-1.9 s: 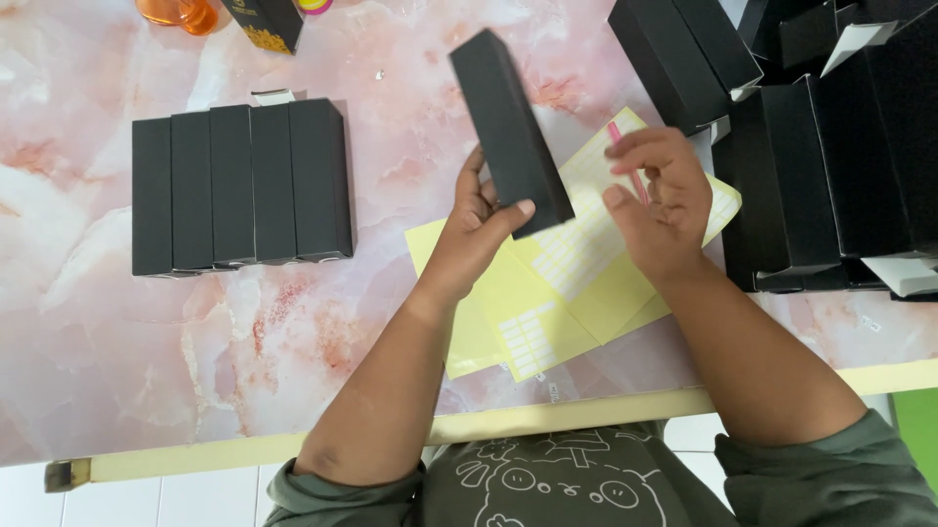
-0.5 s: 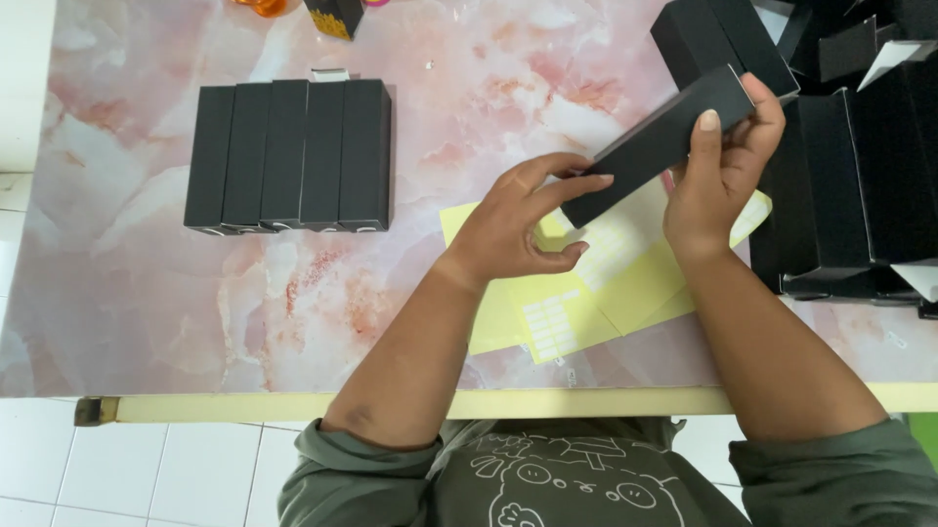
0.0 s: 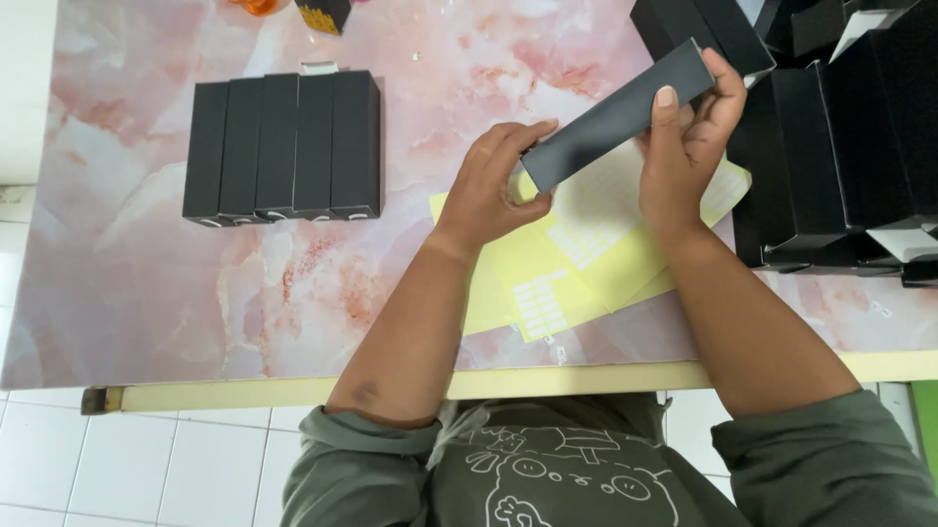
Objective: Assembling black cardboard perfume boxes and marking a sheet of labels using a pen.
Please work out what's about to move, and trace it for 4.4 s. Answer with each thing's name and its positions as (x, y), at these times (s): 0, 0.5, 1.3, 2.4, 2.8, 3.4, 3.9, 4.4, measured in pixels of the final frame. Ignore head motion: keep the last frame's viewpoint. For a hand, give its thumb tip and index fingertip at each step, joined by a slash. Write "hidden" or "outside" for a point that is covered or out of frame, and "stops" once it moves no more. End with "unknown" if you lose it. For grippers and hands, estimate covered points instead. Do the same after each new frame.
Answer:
long black cardboard box: (616, 117) (601, 111) (229, 131) (219, 131) stops
long black cardboard box: (894, 129) (894, 129) (894, 129) (894, 129) (894, 129) (894, 129) (910, 129) (556, 146)
left hand: (547, 188)/(555, 126) (533, 168)/(518, 110) (281, 196)/(184, 202) (463, 158)/(443, 135) (518, 182)/(520, 166) (690, 104)/(674, 51) outside (522, 129)/(483, 64)
right hand: (670, 95)/(707, 60) (671, 103)/(698, 66) (224, 63)/(232, 40) (471, 106)/(449, 83) (533, 206)/(529, 172) (721, 163)/(763, 101) outside (677, 119)/(648, 98)

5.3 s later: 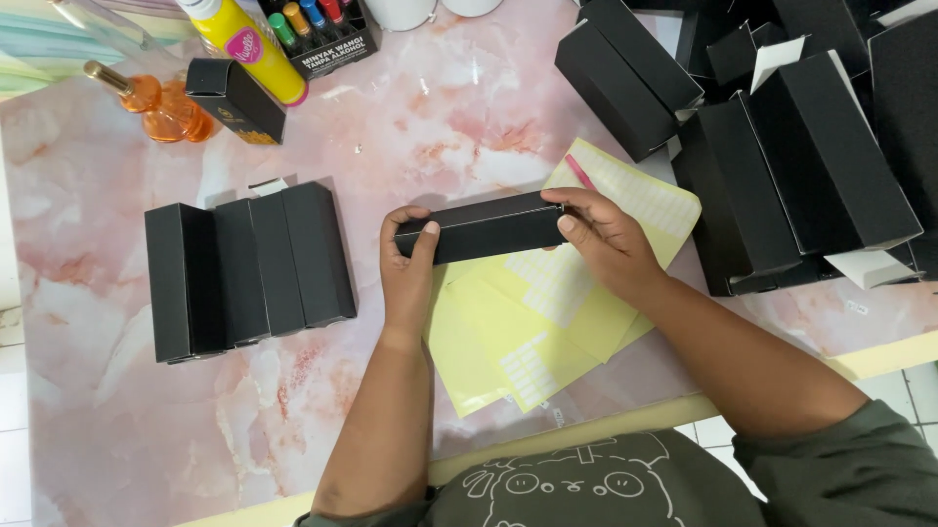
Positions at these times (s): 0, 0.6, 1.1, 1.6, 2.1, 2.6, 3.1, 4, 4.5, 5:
long black cardboard box: (481, 228) (524, 233) (523, 242) (527, 248) (512, 224) (527, 236) (526, 239) (528, 245) (532, 248) (521, 222)
left hand: (431, 226)/(422, 215) (495, 256)/(477, 241) (499, 267)/(486, 253) (526, 270)/(499, 233) (464, 243)/(459, 246) (479, 247)/(471, 226) (511, 274)/(444, 188) (495, 265)/(484, 258) (505, 271)/(491, 262) (479, 246)/(471, 236)
right hand: (571, 220)/(552, 196) (557, 243)/(579, 192) (546, 253)/(550, 234) (530, 253)/(525, 250) (573, 219)/(565, 190) (561, 230)/(558, 186) (553, 250)/(557, 232) (562, 250)/(562, 236) (562, 263)/(569, 231) (583, 255)/(608, 169)

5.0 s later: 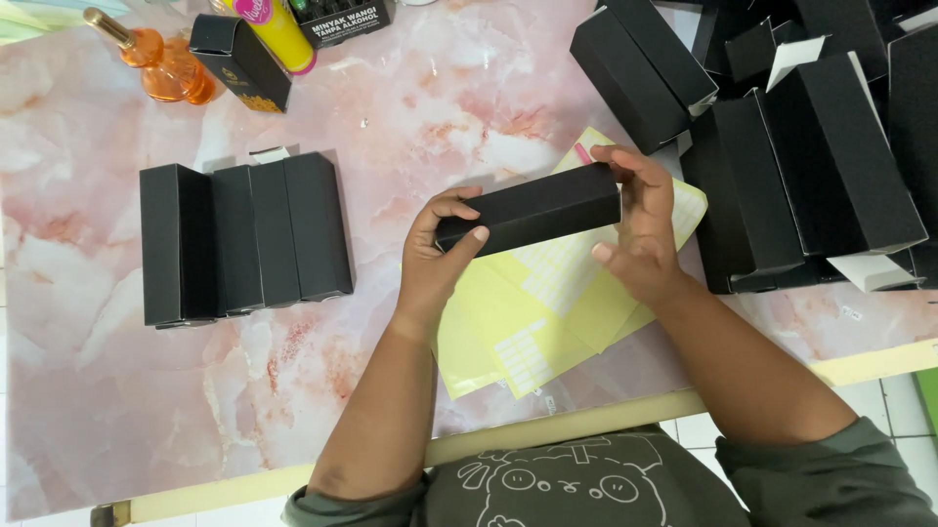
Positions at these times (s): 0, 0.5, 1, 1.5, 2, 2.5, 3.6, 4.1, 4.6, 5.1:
long black cardboard box: (528, 209) (538, 229) (532, 226) (565, 232) (552, 204) (551, 209) (551, 202) (481, 175) (443, 171) (432, 167)
pink pen: (583, 154) (583, 154) (583, 154) (583, 154) (583, 154) (583, 154) (583, 154) (583, 154) (574, 197) (600, 203)
left hand: (485, 229)/(478, 219) (517, 262)/(500, 245) (488, 238)/(472, 228) (548, 260)/(521, 185) (527, 244)/(516, 223) (533, 255)/(510, 204) (516, 247)/(504, 231) (488, 227)/(445, 185) (481, 223)/(430, 190) (473, 218)/(420, 186)
right hand: (591, 244)/(622, 159) (571, 241)/(582, 214) (586, 234)/(611, 150) (576, 268)/(621, 191) (546, 244)/(577, 170) (556, 242)/(579, 173) (535, 265)/(539, 212) (607, 207)/(617, 179) (604, 225)/(621, 230) (581, 208)/(594, 207)

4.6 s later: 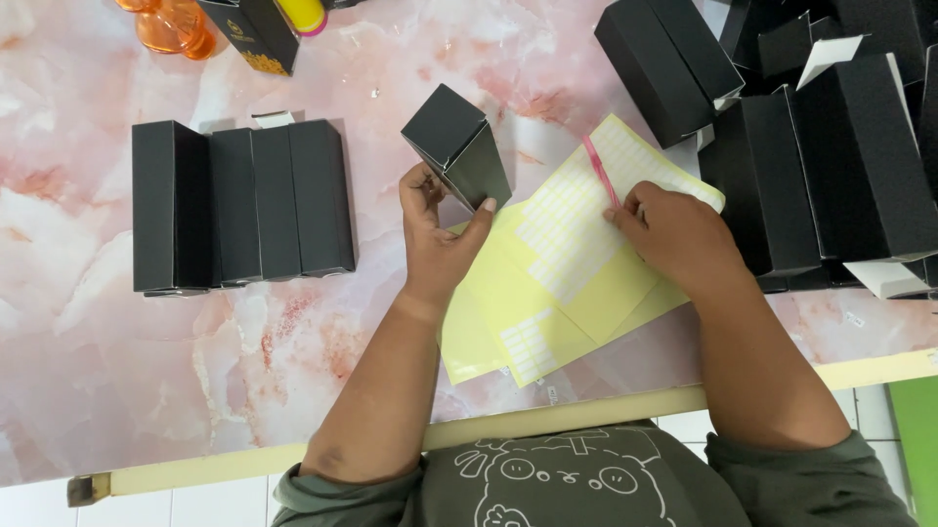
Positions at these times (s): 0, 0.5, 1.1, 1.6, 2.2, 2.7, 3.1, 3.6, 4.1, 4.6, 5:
long black cardboard box: (459, 148) (448, 143) (449, 144) (449, 144) (448, 144) (449, 143) (448, 142) stops
pink pen: (605, 181) (637, 189) (648, 213) (617, 226) (613, 217) (614, 215) (614, 211) (626, 200) (601, 181) (595, 180) (592, 179)
left hand: (494, 206)/(444, 167) (487, 200)/(434, 163) (487, 202)/(435, 163) (487, 202)/(433, 165) (487, 201)/(435, 164) (489, 203)/(436, 163) (484, 202)/(433, 163) (474, 204)/(428, 158) stops
right hand: (617, 216)/(633, 222) (596, 197)/(609, 196) (561, 225)/(573, 219) (546, 218)/(555, 231) (540, 212)/(557, 236) (542, 215)/(561, 240) (548, 210)/(563, 238) (544, 215)/(558, 212) (524, 193)/(549, 211) (522, 193)/(545, 217) (522, 199)/(552, 227)

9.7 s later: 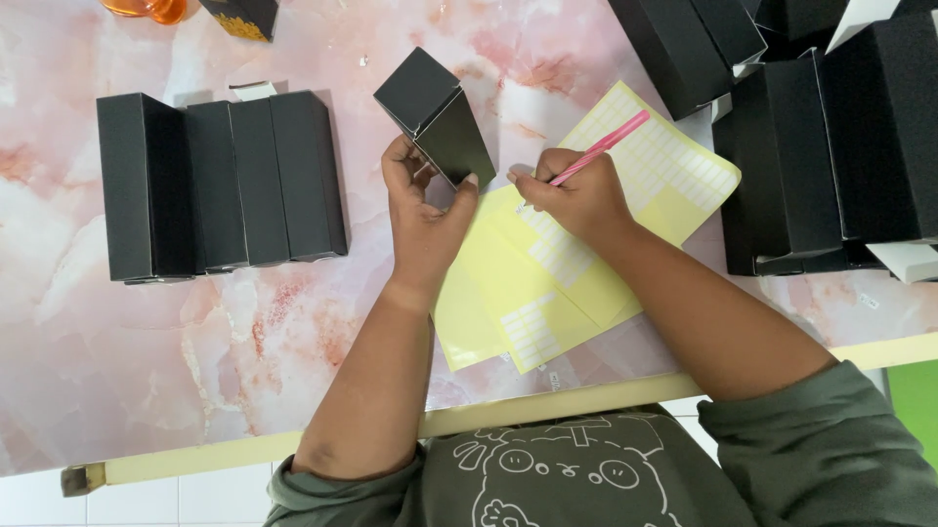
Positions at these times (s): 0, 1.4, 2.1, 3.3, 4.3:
long black cardboard box: (435, 119) (432, 117) (413, 118) (420, 116) (424, 118)
pink pen: (588, 158) (625, 118) (594, 130) stops
right hand: (518, 180)/(543, 200) (540, 156)/(561, 182) (603, 170)/(611, 145) (542, 232)/(533, 203) (540, 230)/(537, 219)

